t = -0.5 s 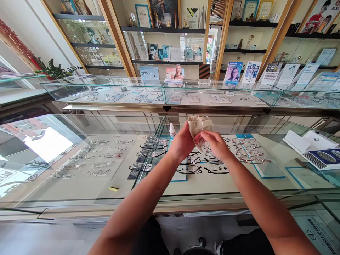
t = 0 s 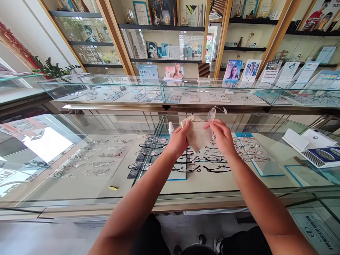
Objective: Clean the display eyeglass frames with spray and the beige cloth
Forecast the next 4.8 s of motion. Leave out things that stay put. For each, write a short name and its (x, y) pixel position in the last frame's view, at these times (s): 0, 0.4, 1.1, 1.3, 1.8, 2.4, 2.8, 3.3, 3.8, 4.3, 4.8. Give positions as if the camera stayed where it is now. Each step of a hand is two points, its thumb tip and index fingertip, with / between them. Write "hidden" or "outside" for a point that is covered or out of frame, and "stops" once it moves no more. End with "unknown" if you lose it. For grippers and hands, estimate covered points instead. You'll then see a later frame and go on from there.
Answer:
beige cleaning cloth: (197, 133) (200, 137) (196, 126) (196, 125) (197, 124) (198, 124) (195, 127) stops
thin round metal-rimmed eyeglasses: (211, 123) (214, 122) (200, 129) stops
left hand: (190, 120)/(194, 123) (192, 121)/(194, 125) (192, 120)/(194, 118) (192, 121)/(196, 120) (187, 118)/(198, 115) (198, 123)/(198, 121) (201, 127)/(198, 135) (204, 131)/(199, 131) (201, 126)/(199, 130) (199, 124)/(191, 122) (200, 125)/(195, 119)
right hand: (210, 122)/(205, 130) (213, 121)/(208, 129) (199, 131)/(195, 138) (197, 131)/(195, 140) (196, 132)/(192, 141) (196, 133)/(193, 142) (200, 134)/(197, 144) (201, 133)/(198, 142) stops

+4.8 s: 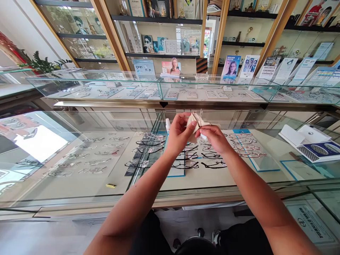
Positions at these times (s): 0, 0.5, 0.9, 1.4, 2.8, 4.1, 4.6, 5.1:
beige cleaning cloth: (193, 126) (193, 127) (193, 128) (192, 130) (192, 132) (195, 129) (191, 135) (194, 131)
thin round metal-rimmed eyeglasses: (199, 126) (199, 125) (199, 125) (198, 126) (196, 129) (198, 127) (195, 129) (205, 121)
left hand: (197, 121)/(192, 116) (197, 121)/(194, 115) (197, 121)/(192, 118) (200, 121)/(195, 125) (196, 120)/(195, 132) (198, 125)/(196, 127) (197, 120)/(191, 129) (191, 116)/(191, 124)
right hand: (199, 129)/(196, 137) (199, 129)/(197, 138) (199, 130)/(196, 138) (199, 130)/(197, 139) (195, 134)/(194, 143) (200, 129)/(198, 139) (195, 134)/(194, 143) (207, 122)/(203, 129)

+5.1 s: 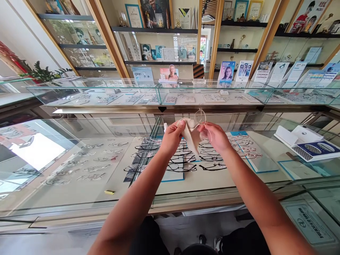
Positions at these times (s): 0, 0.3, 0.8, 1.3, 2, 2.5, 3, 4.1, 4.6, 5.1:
beige cleaning cloth: (191, 134) (195, 143) (195, 146) (196, 147) (192, 148) (195, 148) (197, 146) (199, 145) (195, 146) (196, 145)
left hand: (188, 120)/(188, 128) (197, 129)/(198, 132) (199, 132)/(201, 137) (198, 130)/(201, 137) (203, 137)/(200, 137) (208, 143)/(202, 140) (208, 143)/(201, 139) (202, 134)/(201, 139) (205, 137)/(200, 138) (199, 129)/(200, 137)
right hand: (203, 125)/(200, 132) (204, 123)/(199, 128) (201, 125)/(195, 128) (198, 126)/(189, 127) (198, 127)/(188, 131) (199, 126)/(192, 129) (202, 122)/(195, 125) (200, 125)/(195, 126) (199, 126)/(192, 127) (201, 125)/(192, 127)

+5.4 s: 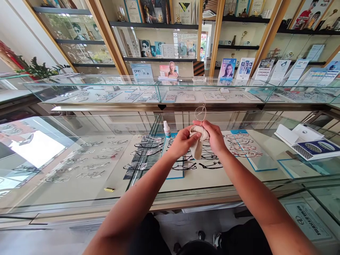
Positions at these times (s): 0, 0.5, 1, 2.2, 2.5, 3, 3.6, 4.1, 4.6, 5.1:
beige cleaning cloth: (198, 141) (195, 143) (187, 132) (180, 127) (182, 128) (181, 129) (159, 106) (139, 89) (151, 90) (155, 84)
thin round metal-rimmed eyeglasses: (201, 123) (202, 123) (214, 116) (192, 125) (193, 124) (194, 124) (192, 94) (179, 67) (188, 64) (189, 60)
left hand: (205, 135)/(201, 135) (199, 126)/(198, 134) (180, 115)/(175, 126) (199, 132)/(190, 113) (199, 133)/(192, 115) (197, 132)/(190, 116) (179, 96)/(158, 80) (168, 78)/(133, 51) (174, 79)/(146, 49) (176, 78)/(151, 47)
right hand: (202, 121)/(194, 124) (198, 125)/(193, 128) (215, 114)/(210, 117) (201, 129)/(200, 139) (203, 128)/(200, 139) (205, 123)/(201, 129) (201, 108)/(212, 88) (198, 85)/(212, 54) (206, 81)/(221, 46) (209, 79)/(225, 40)

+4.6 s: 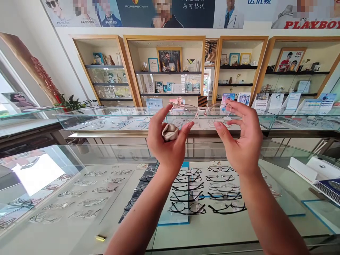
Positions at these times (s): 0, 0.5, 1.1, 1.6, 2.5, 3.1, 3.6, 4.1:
beige cleaning cloth: (170, 132) (173, 127) (171, 126) (171, 127) (168, 130) (167, 129) (166, 129) (169, 132)
left hand: (189, 123)/(171, 105) (190, 122)/(174, 103) (188, 122)/(176, 101) (191, 123)/(173, 100) (185, 121)/(170, 107) (184, 120)/(170, 108) (183, 120)/(167, 105) (186, 120)/(169, 107)
right hand: (217, 125)/(227, 102) (219, 124)/(230, 99) (218, 124)/(230, 100) (217, 125)/(228, 101) (217, 124)/(228, 99) (216, 124)/(229, 97) stops

